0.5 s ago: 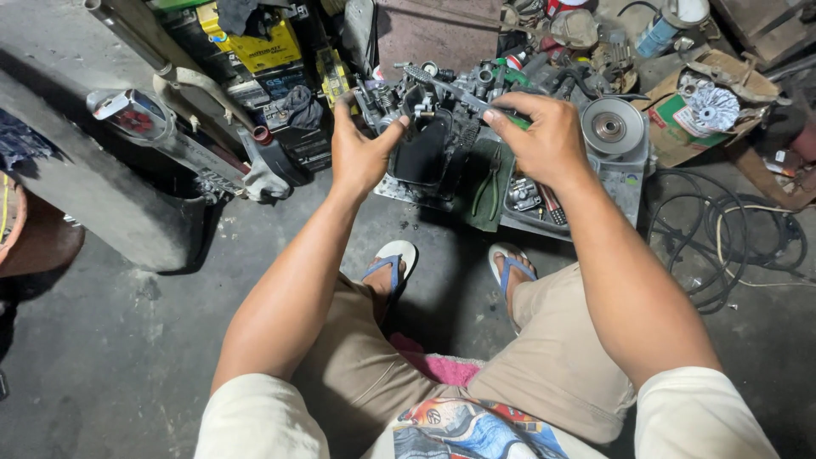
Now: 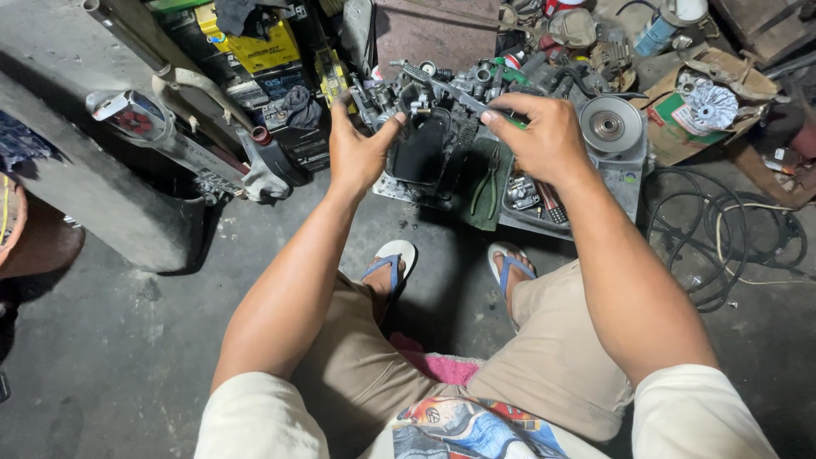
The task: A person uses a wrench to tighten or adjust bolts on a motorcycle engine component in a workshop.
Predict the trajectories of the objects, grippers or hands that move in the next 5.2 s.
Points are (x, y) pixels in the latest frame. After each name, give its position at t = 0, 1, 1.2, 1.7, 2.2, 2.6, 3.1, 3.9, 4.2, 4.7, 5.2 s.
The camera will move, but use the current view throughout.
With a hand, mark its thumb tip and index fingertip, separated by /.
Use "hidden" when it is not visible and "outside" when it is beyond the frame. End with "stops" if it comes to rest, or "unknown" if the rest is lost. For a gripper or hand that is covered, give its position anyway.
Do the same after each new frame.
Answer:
green-handled metal tool: (467, 98) (477, 94) (477, 95) (475, 95) (476, 97) (479, 98) (484, 95) (474, 101) stops
right hand: (491, 118)/(491, 109) (495, 109)/(501, 104) (491, 107)/(495, 101) (489, 110)/(493, 104) (489, 113)/(493, 105) (492, 112)/(497, 109) (498, 106)/(497, 111) (493, 113)/(498, 124) stops

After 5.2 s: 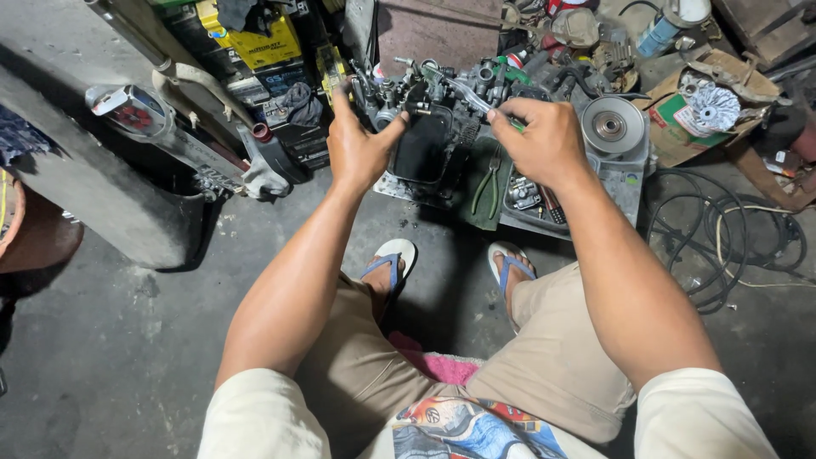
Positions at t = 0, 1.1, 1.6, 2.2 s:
right hand: (492, 112)/(495, 120) (488, 109)/(489, 103) stops

